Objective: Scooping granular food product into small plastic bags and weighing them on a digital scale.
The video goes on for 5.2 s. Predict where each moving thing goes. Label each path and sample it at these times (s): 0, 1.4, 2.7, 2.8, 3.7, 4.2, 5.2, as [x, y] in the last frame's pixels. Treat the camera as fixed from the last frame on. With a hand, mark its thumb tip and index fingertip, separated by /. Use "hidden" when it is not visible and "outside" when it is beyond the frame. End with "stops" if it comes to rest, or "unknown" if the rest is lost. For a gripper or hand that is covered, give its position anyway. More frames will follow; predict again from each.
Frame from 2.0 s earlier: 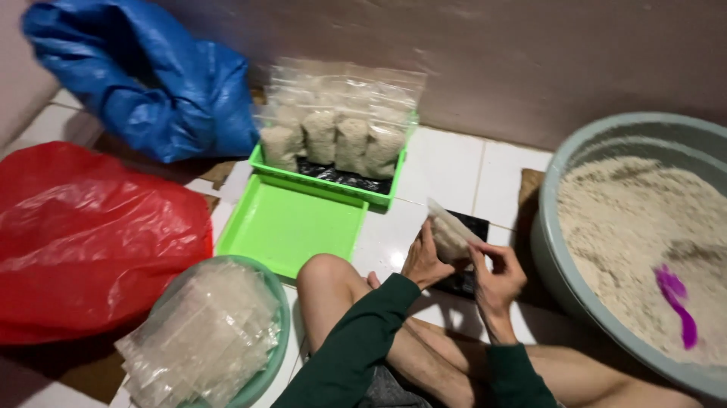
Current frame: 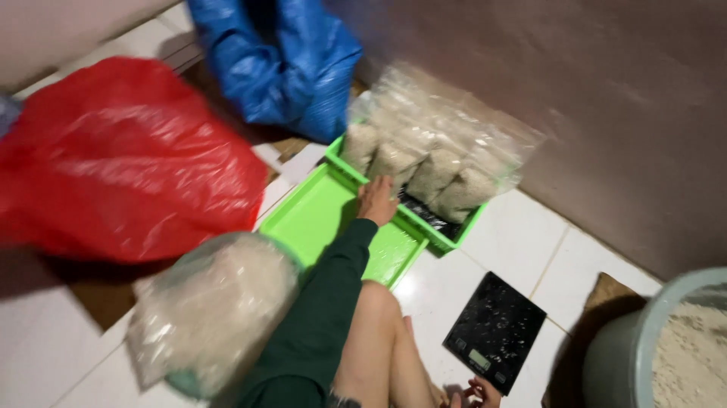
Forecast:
small clear plastic bag: hidden [218, 306] [540, 385] [531, 383] [516, 378] [532, 361] [525, 366]
left hand: [394, 200]/[391, 186] [270, 289]/[210, 266] outside/[565, 338] outside/[563, 341] [556, 383]/[539, 321] [548, 396]/[563, 325] [536, 389]/[557, 336]
right hand: [457, 393]/[475, 379] [460, 391]/[472, 371] outside/[546, 358] outside/[531, 363] [501, 404]/[531, 365] [471, 401]/[531, 363] [481, 395]/[533, 368]

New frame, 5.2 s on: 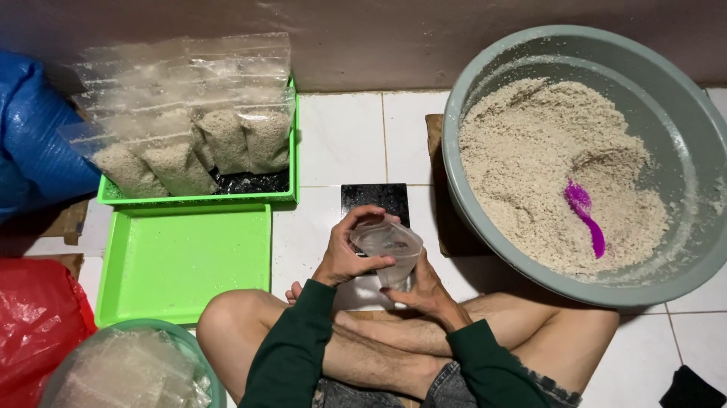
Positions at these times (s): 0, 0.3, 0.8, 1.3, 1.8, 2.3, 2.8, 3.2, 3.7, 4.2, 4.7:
small clear plastic bag: [389, 249] [398, 248] [381, 217] [395, 210] [396, 233] [395, 241] [392, 244] [400, 237] [398, 251] [396, 257] [409, 244]
left hand: [395, 266]/[383, 213] [399, 296]/[390, 197] [405, 250]/[368, 189] [395, 242]/[364, 186] [382, 231]/[378, 213] [397, 279]/[398, 214] [398, 282]/[393, 214] [357, 204]/[352, 191] [364, 212]/[367, 213] [365, 208]/[373, 210] [370, 213]/[382, 221]
right hand: [384, 292]/[404, 240] [384, 286]/[407, 230] [395, 264]/[411, 234] [428, 220]/[428, 212] [418, 210]/[412, 205] [399, 222]/[412, 199] [391, 277]/[411, 203] [380, 263]/[413, 199] [381, 288]/[408, 215] [387, 294]/[396, 231] [387, 278]/[422, 213]

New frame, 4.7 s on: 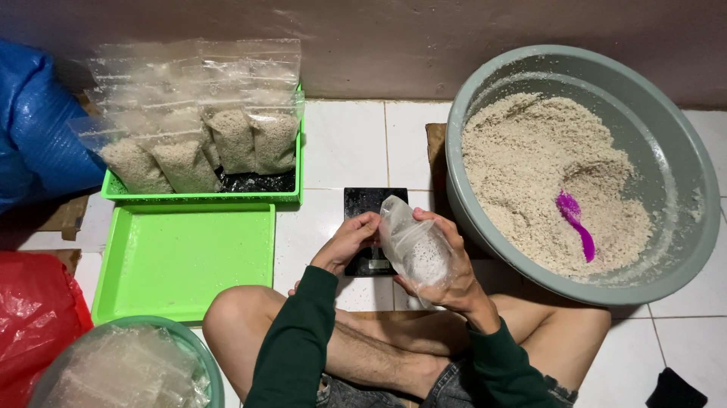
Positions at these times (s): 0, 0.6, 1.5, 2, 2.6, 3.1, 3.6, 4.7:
small clear plastic bag: [416, 247] [424, 241] [404, 228] [399, 238] [581, 193] [557, 198] [559, 193] [562, 190]
purple plastic scoop: [576, 223] [576, 223] [576, 223] [576, 223] [576, 223] [588, 218] [604, 204] [615, 230]
left hand: [376, 216]/[387, 224] [384, 224]/[390, 219] [398, 274]/[384, 179] [416, 272]/[400, 190] [605, 230]/[596, 147] [575, 226]/[554, 156] [577, 224]/[557, 152] [586, 227]/[556, 146]
right hand: [395, 278]/[433, 215] [401, 267]/[447, 213] [391, 257]/[418, 191] [385, 278]/[409, 218] [596, 229]/[593, 211] [610, 223]/[610, 230] [621, 212]/[634, 216] [638, 236]/[636, 253]

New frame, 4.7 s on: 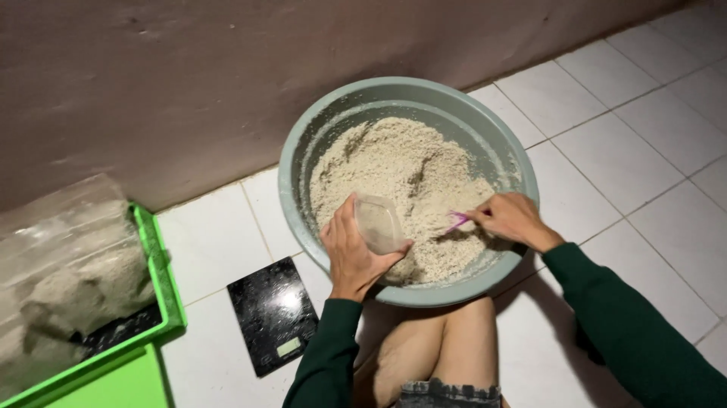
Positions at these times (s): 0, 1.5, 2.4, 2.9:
purple plastic scoop: [461, 219] [424, 199] [453, 168] [471, 193]
left hand: [414, 247]/[355, 194] [402, 238]/[356, 196] [406, 240]/[354, 198] [412, 241]/[353, 198]
right hand: [475, 218]/[484, 230] [445, 210]/[450, 210] [481, 185]/[484, 180] [477, 192]/[503, 201]

